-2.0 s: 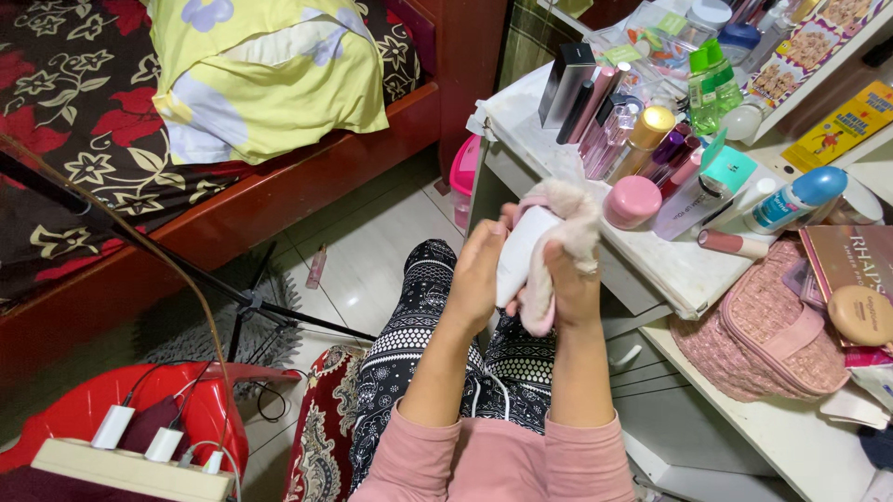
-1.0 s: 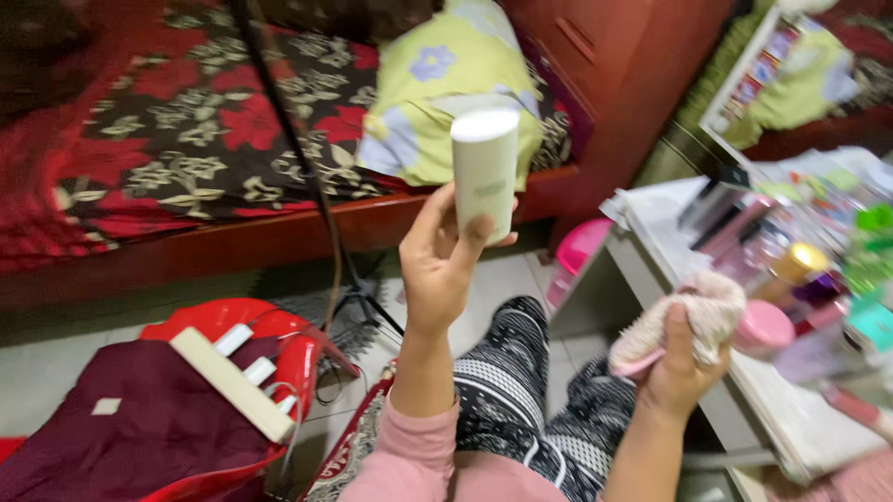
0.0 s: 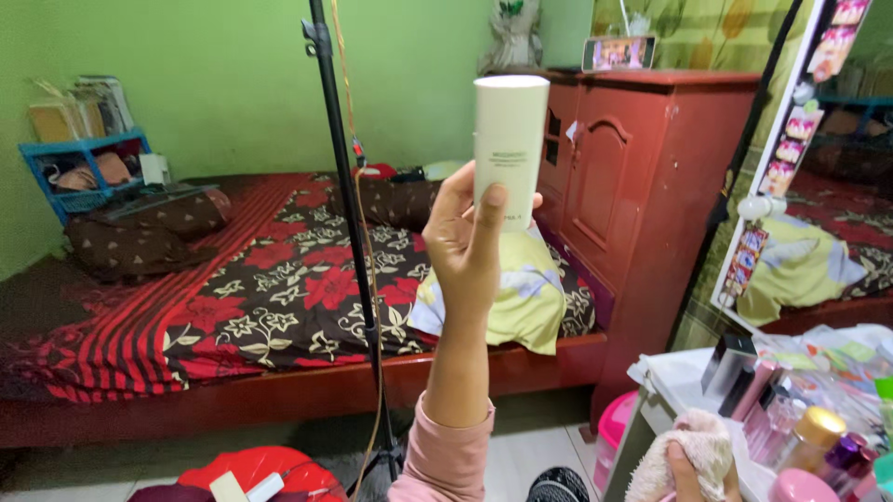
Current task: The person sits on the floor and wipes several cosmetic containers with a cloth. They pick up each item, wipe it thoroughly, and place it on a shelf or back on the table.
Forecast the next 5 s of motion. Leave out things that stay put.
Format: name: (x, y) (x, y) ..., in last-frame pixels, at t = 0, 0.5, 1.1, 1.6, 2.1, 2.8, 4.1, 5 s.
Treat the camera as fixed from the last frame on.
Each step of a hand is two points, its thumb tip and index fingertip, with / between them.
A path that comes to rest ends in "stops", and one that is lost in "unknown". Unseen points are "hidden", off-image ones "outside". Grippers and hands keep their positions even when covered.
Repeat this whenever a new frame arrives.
white oval cosmetic stick: (508, 151) (592, 24) (591, 84) (520, 191) (652, 392) outside outside outside
pale pink cloth: (687, 453) (630, 210) (642, 131) (557, 184) (676, 438) outside outside outside
left hand: (500, 188)/(496, 156) (589, 80)/(580, 43) (571, 140)/(573, 96) (521, 230)/(524, 204) (630, 409)/(641, 403) outside outside outside
right hand: (680, 445)/(698, 420) (624, 240)/(669, 204) (623, 123)/(672, 74) (554, 177)/(585, 145) (669, 421)/(673, 392) outside outside outside

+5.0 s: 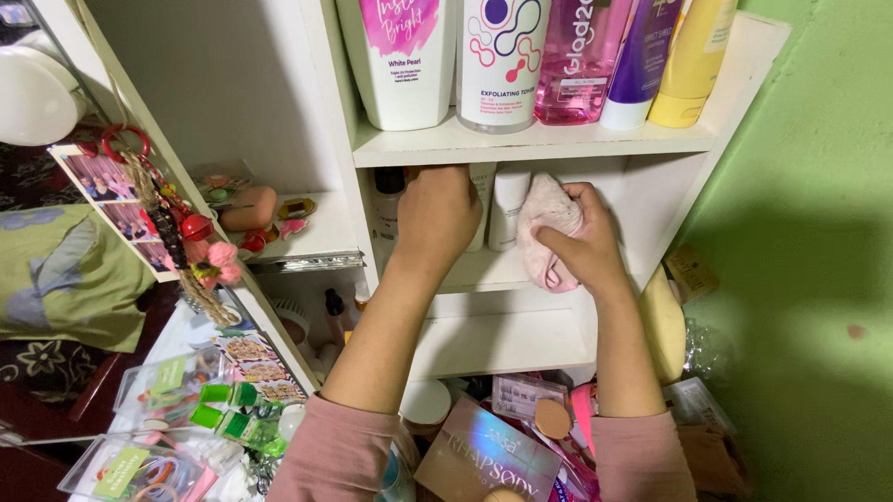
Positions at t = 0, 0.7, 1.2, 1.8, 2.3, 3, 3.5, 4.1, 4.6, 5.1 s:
pale pink cloth: (548, 227) (551, 232) (560, 222) (594, 200) (365, 386) (341, 418) (428, 449) outside outside outside
blue-capped roll-on deodorant: (392, 435) (392, 435) (392, 435) (392, 435) (392, 435) (392, 435) (420, 460) outside outside outside
left hand: (467, 187)/(465, 176) (515, 202)/(496, 168) (506, 203)/(506, 170) (427, 326)/(422, 287) outside outside outside outside outside outside
right hand: (536, 231)/(553, 195) (529, 229)/(543, 182) (549, 214)/(570, 194) (618, 196)/(636, 181) (348, 366)/(326, 343) (327, 439)/(329, 418) (411, 493)/(413, 442) outside outside outside

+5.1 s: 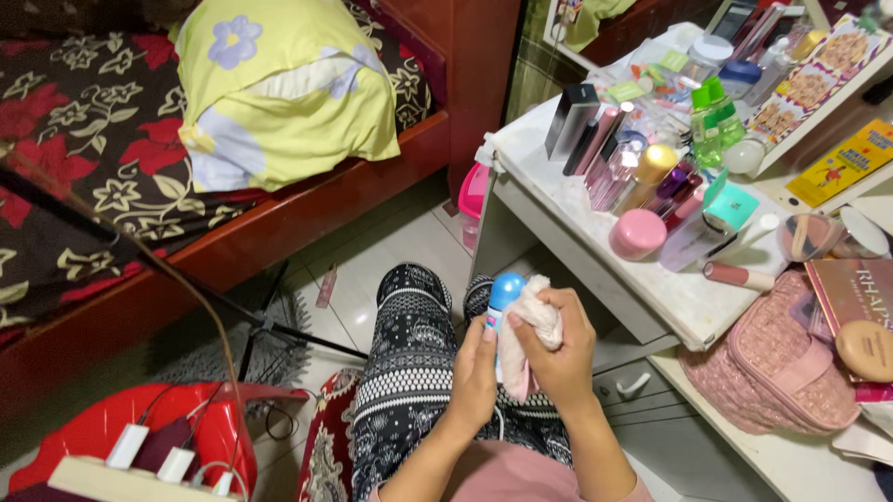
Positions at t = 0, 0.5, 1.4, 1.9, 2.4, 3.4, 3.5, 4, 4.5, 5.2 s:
pale pink cloth: (530, 328) (511, 336) (489, 362) (494, 363) (498, 353) (507, 336) (492, 355) (506, 340) (521, 331) (512, 342)
blue-capped roll-on deodorant: (500, 310) (485, 316) (463, 308) (471, 310) (476, 309) (480, 315) (470, 307) (480, 313) (494, 321) (487, 326)
left hand: (488, 329)/(508, 322) (474, 335)/(495, 331) (450, 331)/(473, 322) (460, 332)/(479, 326) (463, 332)/(482, 328) (468, 335)/(489, 331) (456, 333)/(477, 326) (472, 339)/(488, 328) (484, 345)/(502, 329) (460, 337)/(498, 331)
right hand: (514, 320)/(537, 304) (496, 329)/(513, 311) (474, 357)/(485, 332) (483, 357)/(495, 334) (483, 348)/(497, 326) (488, 330)/(506, 313) (477, 349)/(493, 329) (488, 333)/(507, 311) (509, 336)/(529, 302) (494, 352)/(520, 305)

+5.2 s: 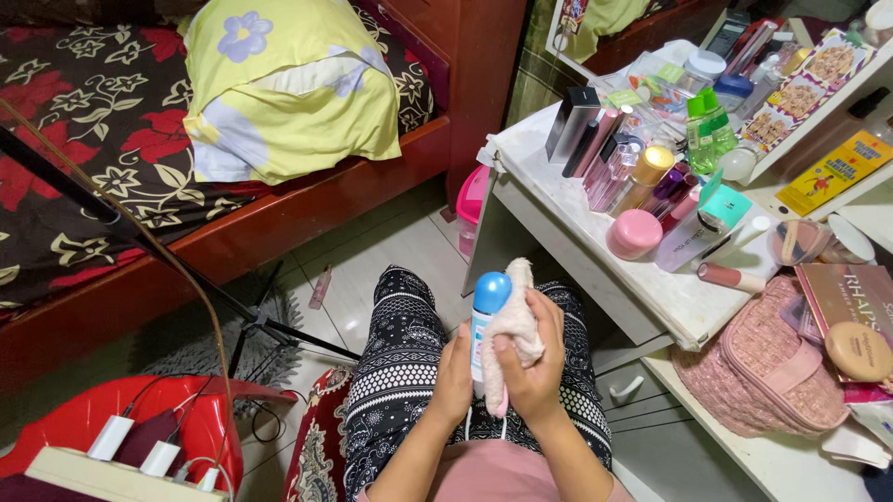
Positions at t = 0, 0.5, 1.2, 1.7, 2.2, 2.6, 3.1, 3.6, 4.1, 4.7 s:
pale pink cloth: (513, 332) (517, 335) (530, 321) (513, 335) (516, 352) (527, 342) (516, 348) (511, 345) (514, 351) (525, 339)
blue-capped roll-on deodorant: (486, 321) (487, 328) (493, 320) (500, 310) (492, 327) (497, 321) (502, 313) stops
left hand: (461, 327)/(498, 324) (464, 324)/(497, 321) (472, 325)/(499, 323) (476, 332)/(493, 322) (468, 325)/(502, 325) (487, 334)/(496, 336) (485, 330)/(504, 332) (479, 329)/(496, 342) (493, 342)/(493, 313) (498, 347)/(486, 308)
right hand: (496, 340)/(523, 297) (493, 346)/(499, 281) (514, 309)/(513, 282) (499, 323)/(516, 278) (494, 354)/(513, 279) (512, 319)/(517, 283) (509, 321)/(518, 279) (499, 328)/(520, 280) (498, 332)/(522, 277) (533, 303)/(535, 281)

